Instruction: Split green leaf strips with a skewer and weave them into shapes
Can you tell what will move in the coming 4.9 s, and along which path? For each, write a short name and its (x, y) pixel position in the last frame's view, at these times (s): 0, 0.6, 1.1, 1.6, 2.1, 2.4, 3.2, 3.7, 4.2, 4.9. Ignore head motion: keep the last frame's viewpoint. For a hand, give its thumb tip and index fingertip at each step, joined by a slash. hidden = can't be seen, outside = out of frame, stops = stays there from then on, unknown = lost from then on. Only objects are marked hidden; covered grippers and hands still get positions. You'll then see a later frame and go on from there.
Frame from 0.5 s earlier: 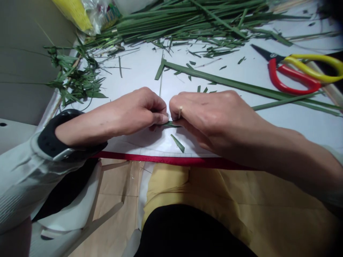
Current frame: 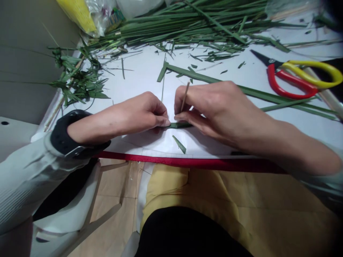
green leaf strip: (179, 125) (185, 125) (187, 125) (186, 125) (186, 125) (196, 124) (189, 125) (188, 125) (182, 123) (175, 126)
thin wooden skewer: (184, 99) (193, 86) (196, 84) (197, 82) (199, 83) (213, 71) (200, 84) (202, 83) (186, 98) (165, 114)
right hand: (178, 114)/(180, 123) (183, 112)/(180, 117) (186, 112)/(183, 115) (185, 111)/(182, 114) (185, 112)/(181, 115) (194, 102)/(189, 104) (189, 109)/(187, 109) (188, 111)/(189, 109) (188, 113)/(190, 119) (184, 127)/(171, 123)

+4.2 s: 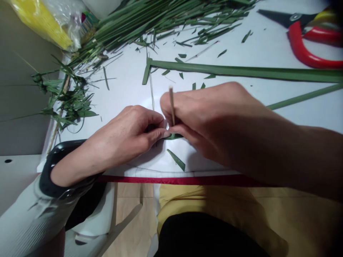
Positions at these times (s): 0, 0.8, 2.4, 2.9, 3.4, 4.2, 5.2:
green leaf strip: (175, 136) (167, 141) hidden hidden (35, 117) hidden hidden
thin wooden skewer: (172, 107) (151, 129) (179, 106) (173, 114) (240, 50) hidden hidden
left hand: (165, 131)/(161, 143) (151, 136)/(149, 148) unknown
right hand: (178, 125)/(181, 134) (178, 141)/(160, 140) (182, 124)/(179, 129) (179, 129)/(172, 135) (206, 97)/(209, 102) unknown

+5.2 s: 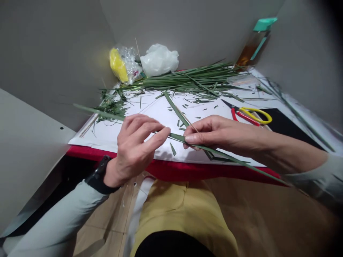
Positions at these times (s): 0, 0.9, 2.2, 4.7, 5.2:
green leaf strip: (178, 137) (178, 132) (179, 134) hidden (181, 87)
thin wooden skewer: (192, 126) (218, 89) (201, 120) (192, 120) (221, 86)
left hand: (160, 135)/(171, 136) (168, 132)/(165, 136) (172, 130)/(170, 136) unknown
right hand: (181, 141)/(188, 151) (217, 100)/(215, 109) (185, 128)/(184, 131) (189, 127)/(188, 130) (223, 101)/(218, 99)

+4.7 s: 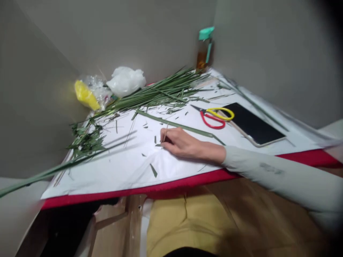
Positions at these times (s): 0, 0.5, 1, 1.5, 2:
green leaf strip: hidden (140, 114) (167, 94) (170, 98) (191, 94)
thin wooden skewer: (165, 135) (182, 97) (220, 93) hidden hidden
right hand: (164, 143)/(164, 146) (188, 110)/(185, 108) (230, 89)/(225, 90) (205, 83)/(201, 89) (189, 92)/(191, 99)

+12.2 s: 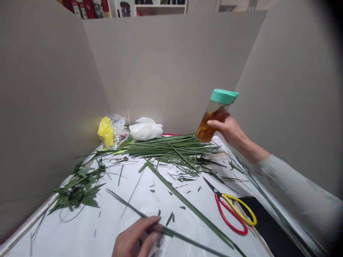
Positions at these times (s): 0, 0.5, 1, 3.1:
turquoise bottle lid: hidden outside outside (76, 253)

